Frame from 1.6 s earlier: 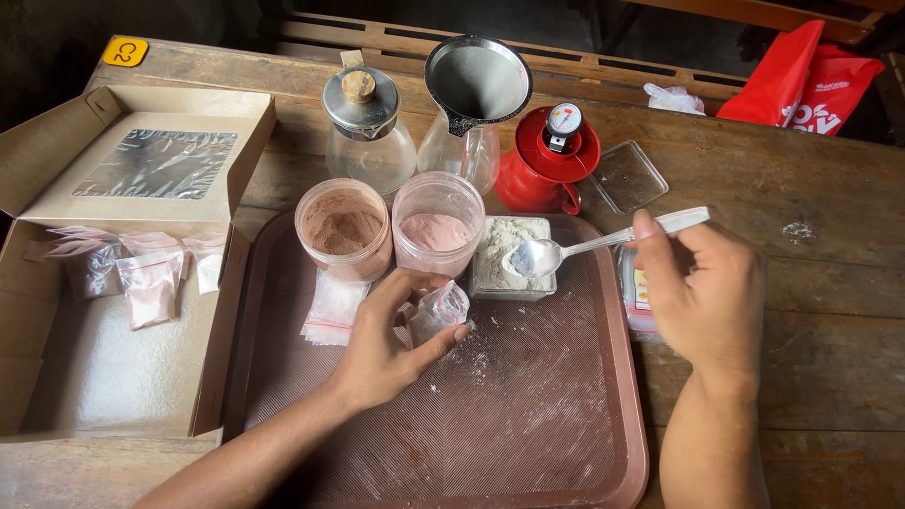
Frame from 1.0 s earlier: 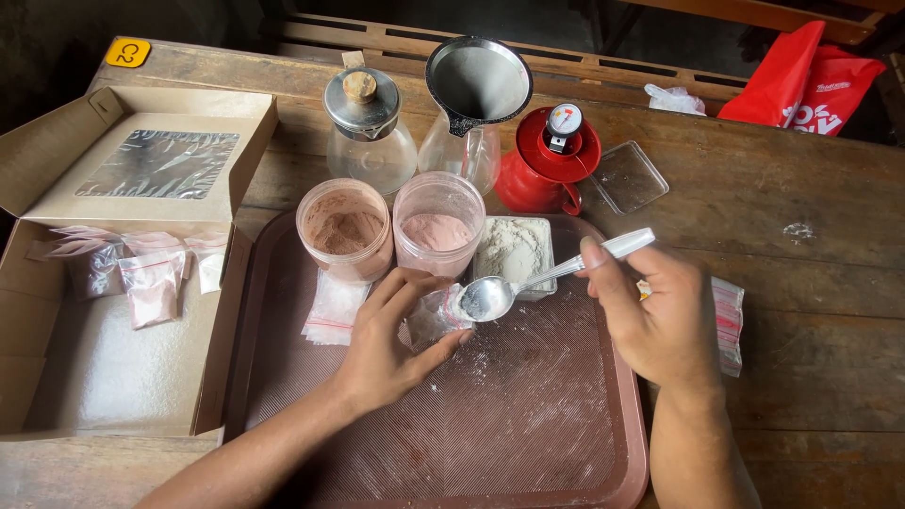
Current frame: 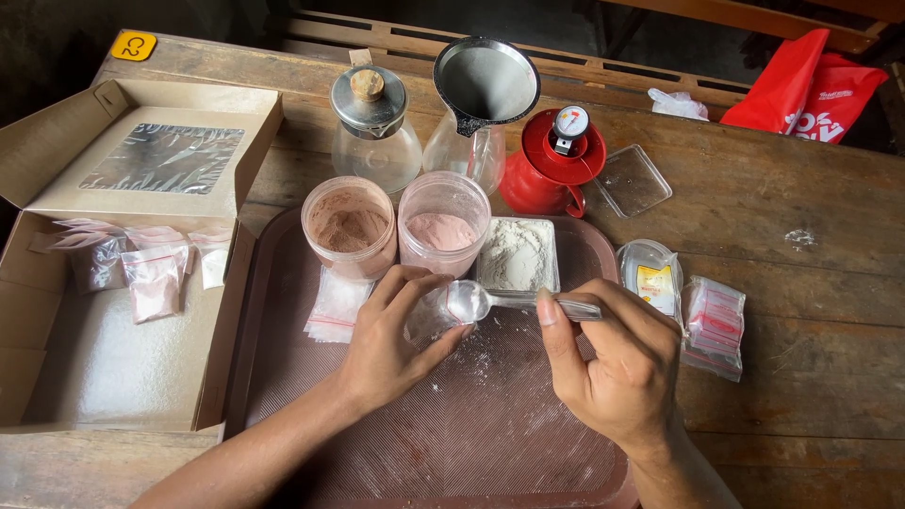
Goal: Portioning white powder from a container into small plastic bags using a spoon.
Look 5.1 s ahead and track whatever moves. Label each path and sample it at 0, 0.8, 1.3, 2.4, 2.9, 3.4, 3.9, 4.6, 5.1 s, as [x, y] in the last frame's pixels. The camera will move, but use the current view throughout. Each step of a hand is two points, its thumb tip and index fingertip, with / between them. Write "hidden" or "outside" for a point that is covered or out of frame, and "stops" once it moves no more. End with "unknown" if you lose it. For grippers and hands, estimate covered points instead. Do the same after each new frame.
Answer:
metal spoon: [520, 301] [546, 289] [532, 295] [556, 256] [539, 261] [561, 254] [559, 251] [558, 251] [568, 246]
right hand: [548, 297]/[555, 321] [585, 272]/[614, 323] [567, 279]/[578, 313] [572, 241]/[591, 271] [548, 251]/[564, 268] [587, 234]/[602, 262] [579, 233]/[591, 254] [579, 232]/[589, 256] [598, 226]/[603, 253]

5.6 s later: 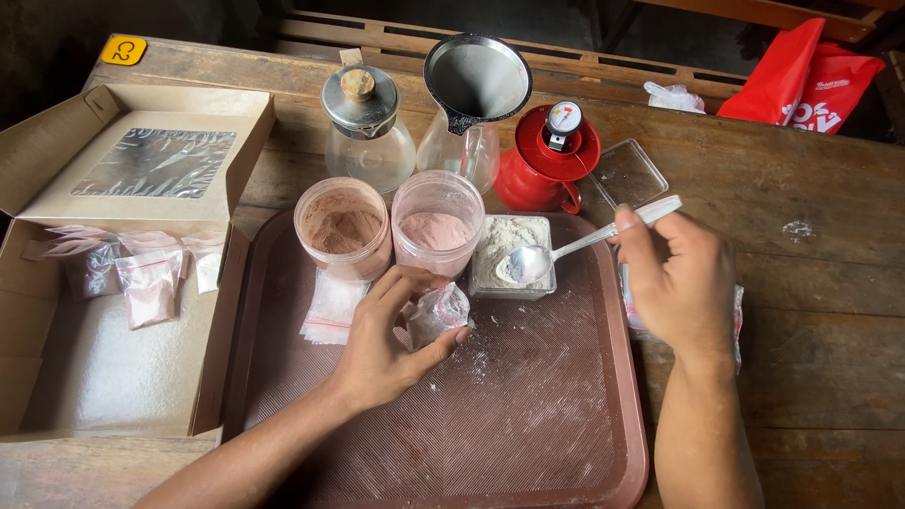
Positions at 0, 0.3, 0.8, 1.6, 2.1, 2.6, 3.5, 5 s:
metal spoon: [584, 243] [581, 261] [548, 273] [516, 303] [516, 304] [529, 295] [555, 253] [582, 238]
right hand: [625, 211]/[621, 247] [635, 228]/[634, 273] [582, 248]/[585, 283] [541, 292]/[558, 325] [540, 293]/[555, 323] [562, 280]/[576, 313] [571, 235]/[589, 267] [614, 216]/[616, 248]

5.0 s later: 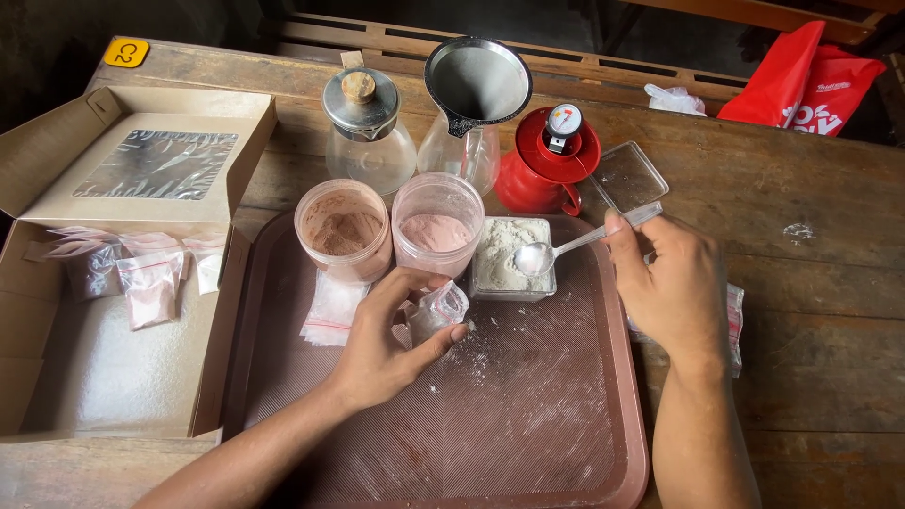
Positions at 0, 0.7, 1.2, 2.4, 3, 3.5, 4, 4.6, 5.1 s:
metal spoon: [581, 240] [555, 247] [562, 243] [538, 278] [507, 303] [512, 298] [582, 250] [567, 246] [551, 257]
left hand: [462, 330]/[441, 285] [461, 329]/[440, 288] [463, 330]/[441, 288] [463, 327]/[448, 281] [462, 328]/[440, 277] [460, 325]/[439, 278] [453, 329]/[462, 290] [465, 337]/[444, 290] [467, 334]/[447, 289]
right hand: [613, 219]/[616, 251] [580, 223]/[589, 258] [587, 215]/[594, 254] [580, 264]/[576, 295] [533, 297]/[555, 335] [542, 290]/[557, 323] [614, 230]/[629, 267] [591, 230]/[606, 264] [567, 242]/[586, 277]

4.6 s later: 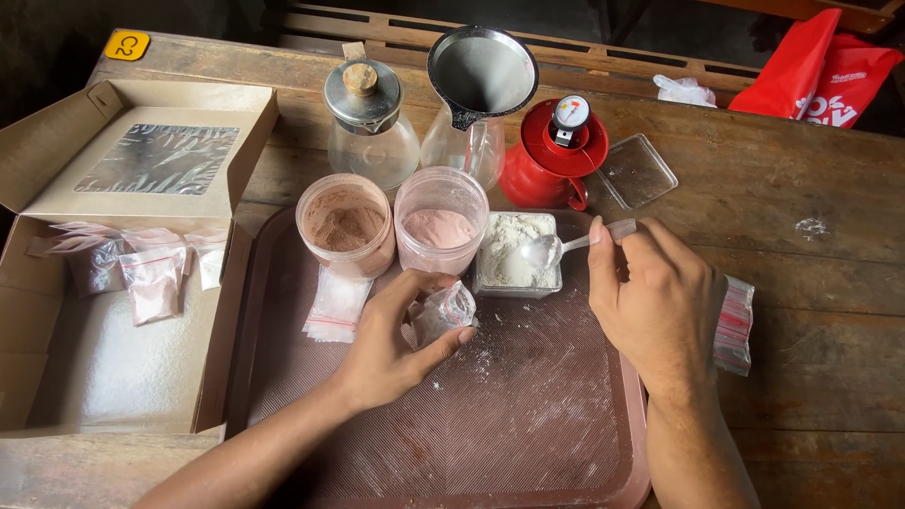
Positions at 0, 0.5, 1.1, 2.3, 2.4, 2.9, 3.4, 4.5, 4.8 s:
metal spoon: [574, 243] [557, 255] [545, 258] [549, 252] [549, 252] [558, 248] [587, 242] [523, 298] [519, 298]
right hand: [600, 226]/[614, 262] [574, 239]/[593, 274] [557, 241]/[572, 264] [564, 238]/[582, 270] [566, 235]/[584, 267] [581, 228]/[596, 259] [632, 219]/[628, 249] [554, 286]/[573, 327] [549, 288]/[568, 326]

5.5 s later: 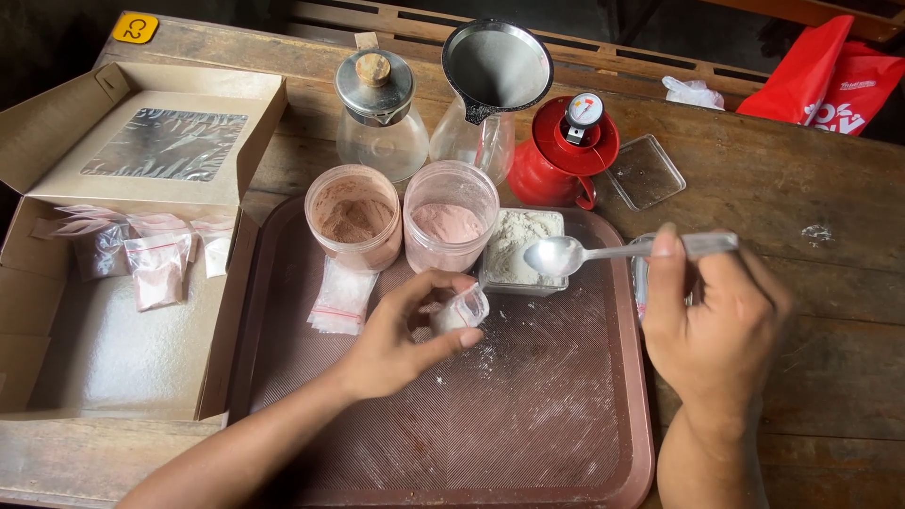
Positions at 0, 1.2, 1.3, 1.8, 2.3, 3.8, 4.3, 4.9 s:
metal spoon: [622, 250] [548, 256] [546, 257] [564, 249] [561, 250] [583, 238] [574, 262] [546, 285]
left hand: [475, 338]/[472, 291] [478, 326]/[459, 278] stops
right hand: [667, 233]/[677, 276] [562, 244]/[579, 269] [557, 245]/[570, 264] [582, 233]/[598, 259] [581, 233]/[597, 261] [615, 211]/[612, 242] [625, 234]/[619, 272] [584, 271]/[603, 311]

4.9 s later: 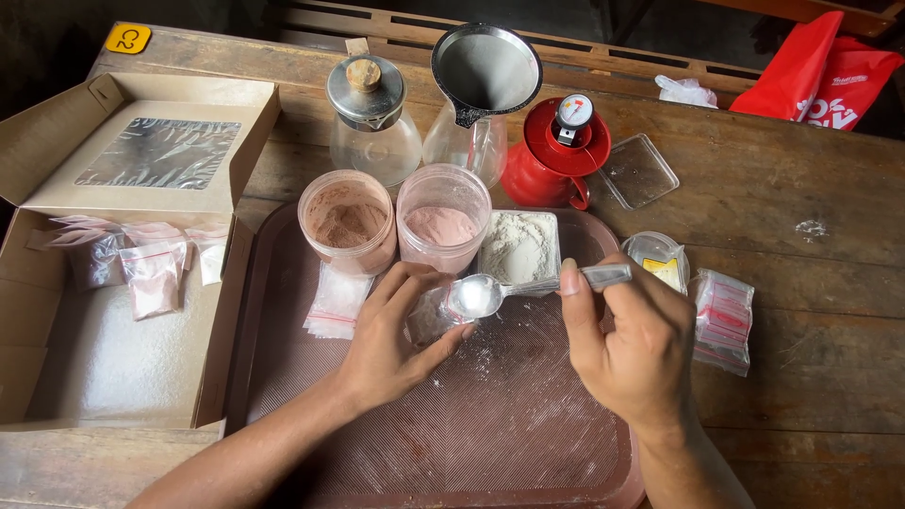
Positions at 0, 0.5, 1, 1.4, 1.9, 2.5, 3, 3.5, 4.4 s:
metal spoon: [536, 286] [526, 294] [525, 295] [595, 249] [552, 255] [562, 247] [556, 245] [550, 248] [587, 246]
right hand: [573, 271]/[593, 310] [559, 284]/[578, 322] [556, 286]/[565, 313] [630, 230]/[647, 280] [565, 240]/[585, 271] [585, 232]/[601, 262] [582, 227]/[593, 253] [577, 233]/[584, 250] [645, 217]/[629, 253]

